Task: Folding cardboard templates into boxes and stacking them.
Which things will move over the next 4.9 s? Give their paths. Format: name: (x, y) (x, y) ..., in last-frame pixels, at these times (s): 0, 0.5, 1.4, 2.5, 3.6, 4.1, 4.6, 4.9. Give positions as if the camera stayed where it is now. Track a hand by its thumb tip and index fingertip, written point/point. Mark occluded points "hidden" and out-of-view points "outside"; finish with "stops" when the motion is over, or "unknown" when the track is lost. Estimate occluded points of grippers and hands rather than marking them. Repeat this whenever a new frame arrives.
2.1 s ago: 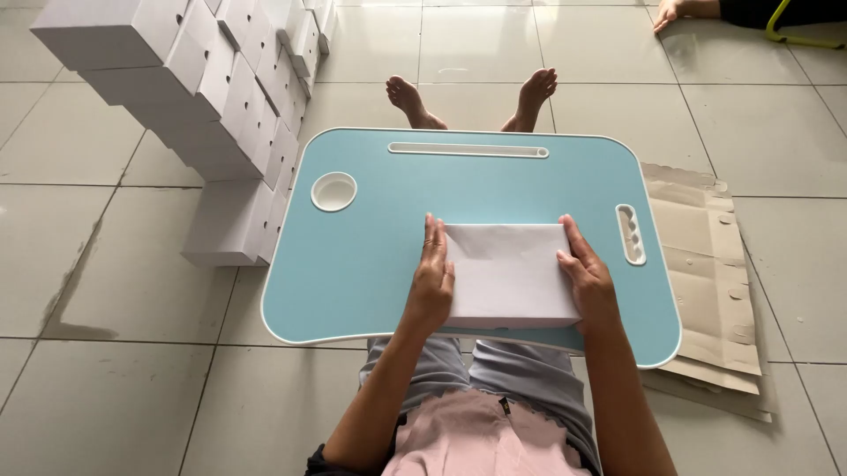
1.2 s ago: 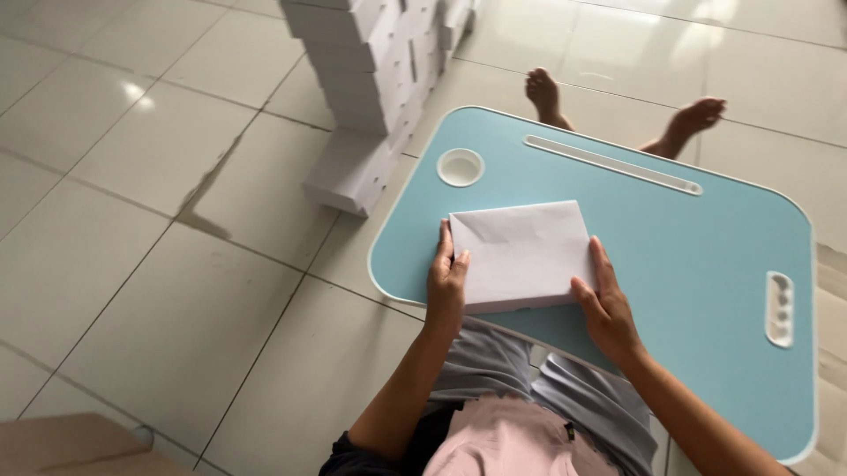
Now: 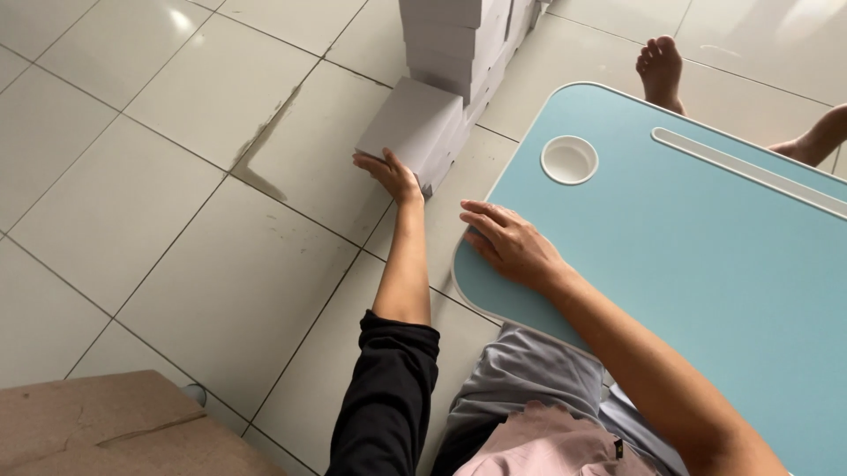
left hand: (382, 147)/(352, 156) (394, 142)/(367, 155) (694, 221)/(696, 182) (787, 195)/(786, 159) (805, 191)/(770, 161) (803, 180)/(762, 163) (789, 195)/(772, 160) (782, 208)/(781, 169)
right hand: (469, 238)/(464, 218) (473, 247)/(467, 233) (720, 245)/(725, 215) unknown

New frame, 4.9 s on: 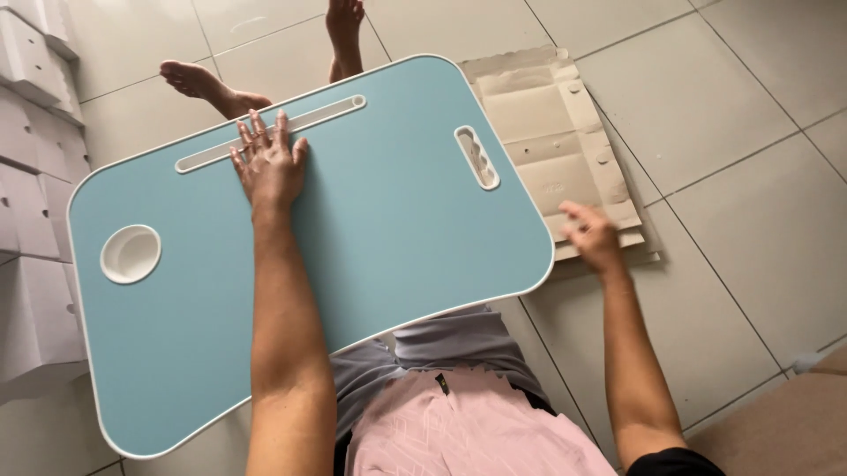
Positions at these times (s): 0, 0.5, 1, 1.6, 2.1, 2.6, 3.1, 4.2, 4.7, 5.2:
cardboard box template: (547, 149) (545, 148) (544, 150) (543, 149) (543, 148) (550, 104) (475, 56) (318, 224) stops
left hand: (304, 140)/(280, 114) (307, 145)/(284, 118) (307, 148)/(284, 121) (305, 149)/(283, 122) (304, 150)/(282, 123) (303, 149)/(282, 123) (265, 137)/(261, 118) (315, 378)/(303, 336) (286, 334)/(248, 305) (373, 349)/(353, 311)
right hand: (562, 227)/(562, 206) (538, 238)/(532, 222) (541, 224)/(535, 220) (538, 217)/(532, 214) (534, 216)/(527, 211) (593, 106)/(577, 101) (481, 89)/(461, 90) (445, 329)/(426, 298) (437, 256)/(431, 243) (345, 371)/(332, 315)

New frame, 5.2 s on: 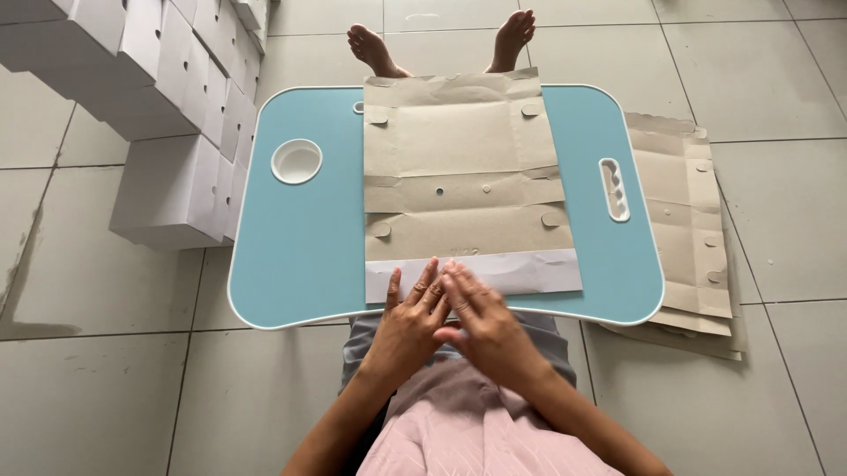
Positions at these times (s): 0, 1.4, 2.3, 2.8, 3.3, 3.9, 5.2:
left hand: (461, 321)/(457, 282) (390, 313)/(400, 285) (395, 188)/(368, 142) (488, 231)/(484, 194) (485, 231)/(485, 194) (475, 223)/(463, 186) (423, 162)/(405, 131)
right hand: (437, 328)/(447, 275) (541, 314)/(538, 284) (534, 161)/(544, 131) (503, 169)/(484, 142) (463, 124)/(455, 99) (464, 143)/(465, 142) (494, 155)/(500, 133)

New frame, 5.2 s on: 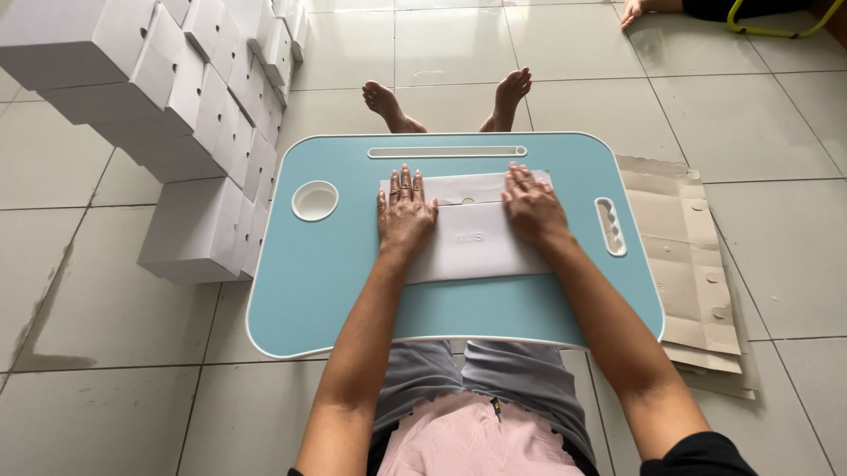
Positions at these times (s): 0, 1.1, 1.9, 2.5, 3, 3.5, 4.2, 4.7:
left hand: (434, 202)/(417, 174) (434, 194)/(413, 169) (445, 197)/(433, 170) (451, 240)/(443, 203) (448, 207)/(443, 178) (426, 198)/(411, 171) (431, 196)/(419, 169) (431, 194)/(422, 170)
right hand: (500, 194)/(505, 175) (454, 208)/(461, 183) (480, 198)/(487, 174) (491, 194)/(497, 170) (453, 203)/(451, 177) (497, 183)/(509, 160) (501, 182)/(509, 167) (512, 229)/(518, 208)

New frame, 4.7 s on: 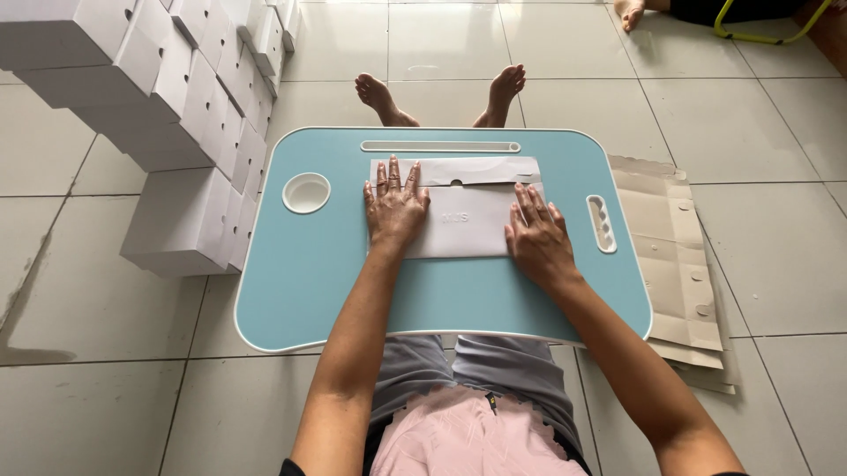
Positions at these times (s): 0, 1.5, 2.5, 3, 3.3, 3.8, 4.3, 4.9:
left hand: (426, 190)/(417, 165) (438, 218)/(416, 188) (448, 202)/(440, 176) (428, 183)/(420, 159) (427, 183)/(419, 159) (425, 184)/(415, 160) (433, 185)/(426, 181) (443, 196)/(427, 183)
right hand: (507, 227)/(513, 206) (497, 181)/(506, 158) (497, 184)/(506, 161) (441, 204)/(446, 178) (473, 185)/(486, 162) (479, 187)/(489, 183) (476, 194)/(495, 189) (475, 196)/(494, 182)

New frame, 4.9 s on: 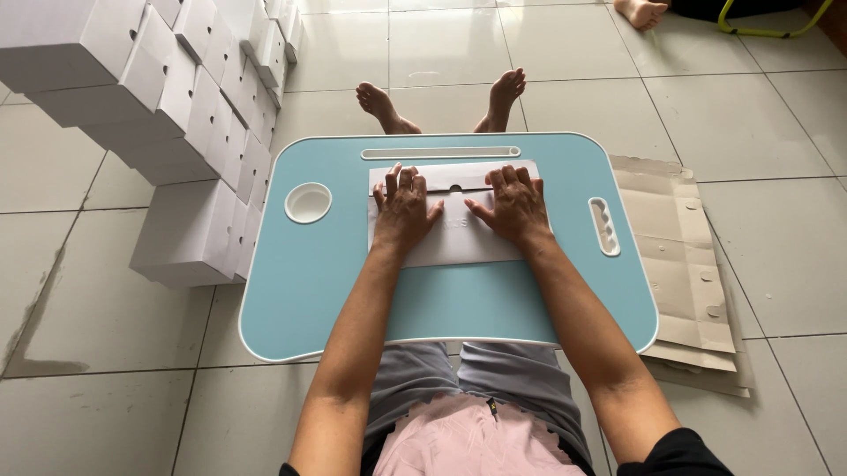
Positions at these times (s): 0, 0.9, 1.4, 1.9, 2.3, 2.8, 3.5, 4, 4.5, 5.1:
cardboard box template: (458, 214) (458, 214) (458, 214) (458, 215) (458, 219) (457, 235) (469, 246) (467, 246) (470, 251) (473, 265)
left hand: (440, 202)/(423, 190) (441, 204)/(424, 191) (442, 208)/(424, 190) (442, 207)/(428, 190) (445, 206)/(429, 185) (438, 273)/(438, 275) (444, 350)/(446, 335) (415, 341)/(396, 304) (394, 354)/(381, 314) (395, 361)/(394, 366)
right hand: (471, 202)/(490, 188) (471, 200)/(491, 193) (470, 202)/(492, 196) (470, 201)/(491, 192) (472, 197)/(494, 188) (521, 272)/(526, 273) (472, 358)/(471, 326) (540, 329)/(548, 294) (552, 349)/(560, 311) (565, 355)/(569, 351)

